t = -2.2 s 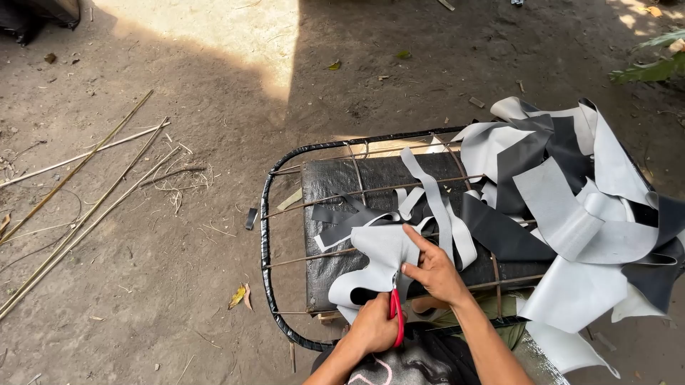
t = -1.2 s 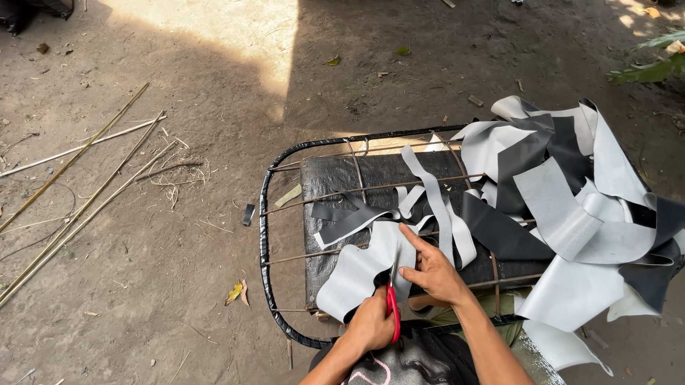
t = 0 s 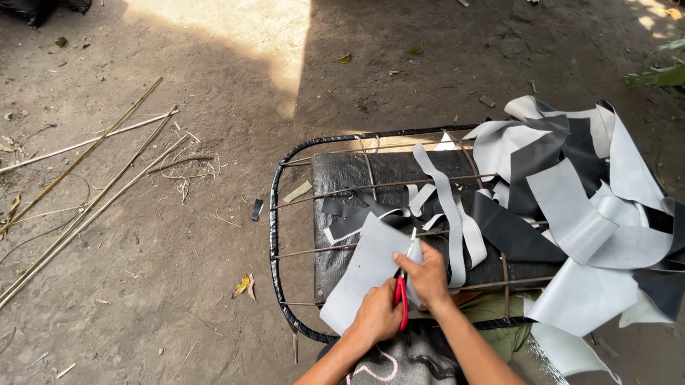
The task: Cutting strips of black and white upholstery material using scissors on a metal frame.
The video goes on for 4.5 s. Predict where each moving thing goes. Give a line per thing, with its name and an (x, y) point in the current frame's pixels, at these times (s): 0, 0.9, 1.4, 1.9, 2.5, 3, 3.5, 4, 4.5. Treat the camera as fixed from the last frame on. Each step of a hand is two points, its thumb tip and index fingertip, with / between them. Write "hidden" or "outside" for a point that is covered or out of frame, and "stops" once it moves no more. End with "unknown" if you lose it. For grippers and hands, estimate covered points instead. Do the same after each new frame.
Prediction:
red-handled scissors: (404, 280) (392, 292) (397, 284) (393, 285) (395, 287) (396, 283) (403, 286) (397, 287) (401, 291)
wide black-and-white upholstery strip: (367, 269) (417, 192) (413, 202) (409, 208) (403, 216) (398, 218) (407, 221) (399, 224) (403, 229)
narrow grey-white upholstery strip: (416, 262) (469, 228) stops
left hand: (397, 303)/(397, 300) (401, 311)/(393, 306) (407, 305)/(402, 288) (403, 304)/(395, 303) (401, 302)/(391, 299) (407, 304)/(403, 298) (411, 306)/(405, 304) (406, 304)/(400, 314) (408, 310)/(394, 323)
right hand: (394, 255)/(397, 248) (414, 237)/(413, 226) (408, 252)/(408, 214) (401, 259)/(407, 217) (400, 274)/(403, 222) (405, 259)/(410, 212) (413, 250)/(415, 215) (406, 266)/(412, 217) (412, 253)/(413, 221)

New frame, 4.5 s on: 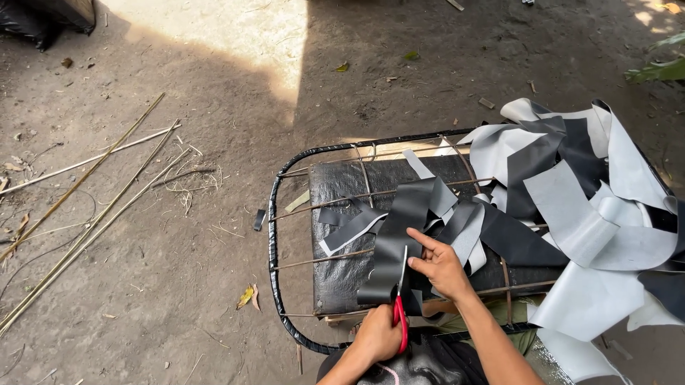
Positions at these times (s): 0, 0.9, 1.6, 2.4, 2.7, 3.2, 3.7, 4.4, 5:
wide black-and-white upholstery strip: (399, 237) (396, 245) (392, 253) (386, 264) (387, 266) (389, 264) stops
left hand: (407, 319)/(393, 333) (398, 320)/(396, 319) (402, 315)/(401, 317) (405, 314)/(401, 314) (404, 314)/(397, 311) (406, 313)/(398, 307) (406, 316)/(396, 308) stops
right hand: (410, 261)/(409, 229) (408, 270)/(407, 229) (405, 259)/(404, 230) (403, 269)/(400, 231) (402, 280)/(403, 229) (406, 274)/(404, 225) (405, 268)/(407, 227) (410, 268)/(417, 220) (408, 275)/(409, 225)

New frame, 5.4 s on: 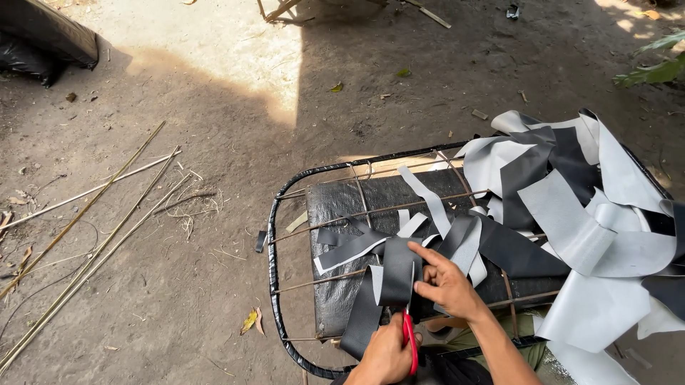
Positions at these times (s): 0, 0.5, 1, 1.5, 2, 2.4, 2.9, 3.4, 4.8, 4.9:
red-handled scissors: (408, 319) (405, 315) (406, 314) (405, 315) (391, 307) (382, 309) (396, 300) (379, 243) (405, 306) (403, 305)
wide black-and-white upholstery strip: (393, 278) (389, 279) (387, 281) (400, 265) (431, 214) (412, 263) (412, 263) (436, 253) (413, 247) (409, 250)
narrow black upholstery strip: hidden hidden hidden hidden (452, 229) (488, 198) (452, 220) stops
left hand: (418, 335)/(407, 331) (413, 332)/(404, 331) (406, 327)/(401, 327) (413, 331)/(399, 321) (401, 329)/(386, 311) (389, 326)/(380, 302) (391, 314)/(381, 306) (407, 257)/(401, 250) (406, 317)/(403, 312) (401, 321)/(400, 311)
right hand: (415, 287)/(410, 243) (412, 288)/(414, 240) (393, 284)/(403, 257) (410, 258)/(414, 255) (472, 115)/(471, 119) (533, 78)/(586, 54) (411, 318)/(414, 307) (444, 241)/(452, 205) (417, 274)/(419, 220) (416, 282)/(416, 225)

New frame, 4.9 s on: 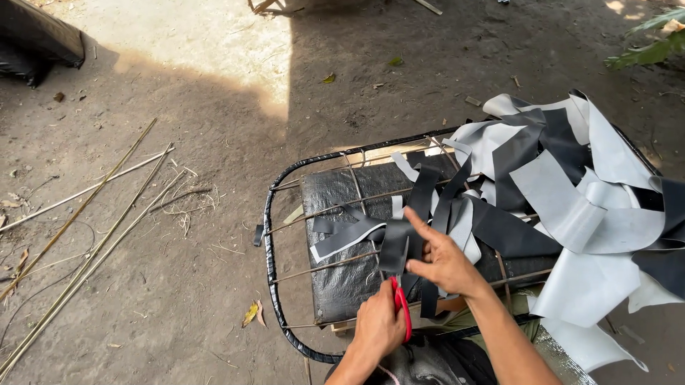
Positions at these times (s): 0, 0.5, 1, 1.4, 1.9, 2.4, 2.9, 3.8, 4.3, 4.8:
wide black-and-white upholstery strip: (402, 235) (397, 239) (398, 244) (393, 247) (395, 237) (396, 238) (399, 237) (399, 247) (405, 247) (403, 255)
left hand: (396, 305)/(395, 295) (392, 305)/(390, 291) (402, 302)/(393, 313) (392, 311)/(392, 321) (396, 308)/(395, 312) (404, 304)/(396, 302) (402, 305)/(395, 309) (402, 309)/(396, 306) (410, 308)/(403, 313) (411, 305)/(395, 308)
right hand: (410, 265)/(407, 209) (403, 259)/(399, 218) (403, 252)/(400, 223) (397, 279)/(394, 224) (398, 274)/(395, 224) (398, 271)/(393, 229) (403, 259)/(400, 224) (404, 277)/(404, 231) (412, 259)/(409, 232) (405, 278)/(407, 229)

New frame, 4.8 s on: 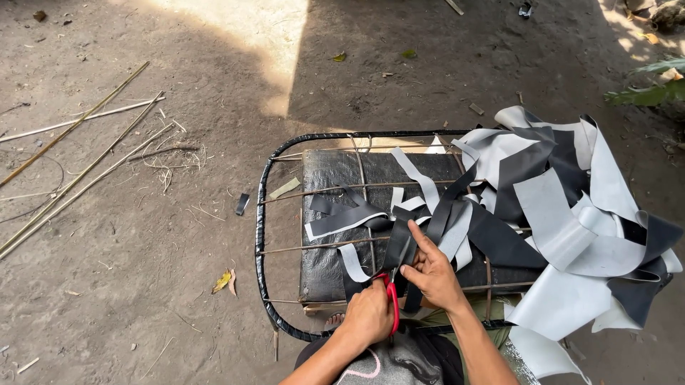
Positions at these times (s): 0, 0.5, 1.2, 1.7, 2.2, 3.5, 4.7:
wide black-and-white upholstery strip: (398, 246) (396, 250) (391, 252) (395, 250) (399, 240) (392, 257) (452, 224)
narrow black upholstery strip: (444, 206) (444, 206) (444, 206) (444, 206) (444, 206) (444, 206) (484, 208)
left hand: (400, 296)/(383, 296) (388, 300)/(385, 299) (401, 297)/(385, 297) (382, 302)/(381, 300) (398, 297)/(384, 293) (382, 304)/(382, 301) (387, 308)/(374, 307)
right hand: (400, 269)/(410, 221) (400, 265)/(412, 221) (395, 275)/(412, 223) (401, 261)/(412, 223) (401, 261)/(412, 222) (390, 274)/(403, 231) (584, 163)/(565, 174)

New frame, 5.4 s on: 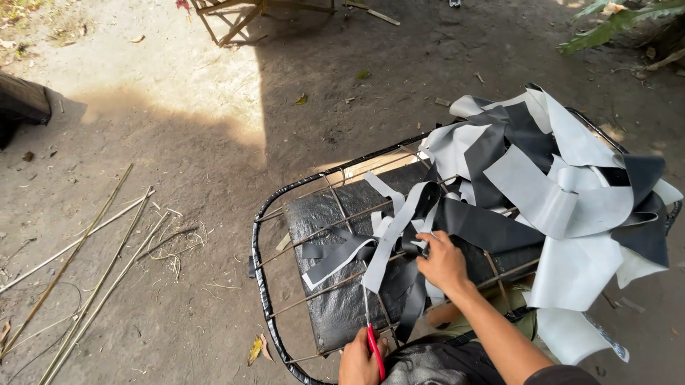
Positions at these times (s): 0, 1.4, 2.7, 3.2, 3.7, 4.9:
red-handled scissors: (370, 332) (385, 298) (395, 275) (404, 283) (411, 292) (413, 287)
wide black-and-white upholstery strip: (412, 273) (360, 237) stops
narrow black upholstery strip: (423, 235) (361, 212) stops
narrow grey-white upholstery strip: (433, 267) (396, 237) stops
left hand: (384, 340)/(376, 344) (399, 311)/(383, 311) (403, 291)/(384, 285) (407, 303)/(390, 288) (415, 298)/(400, 297) (416, 294)/(401, 290)
right hand: (419, 259)/(419, 236) (530, 345)/(529, 337) unknown

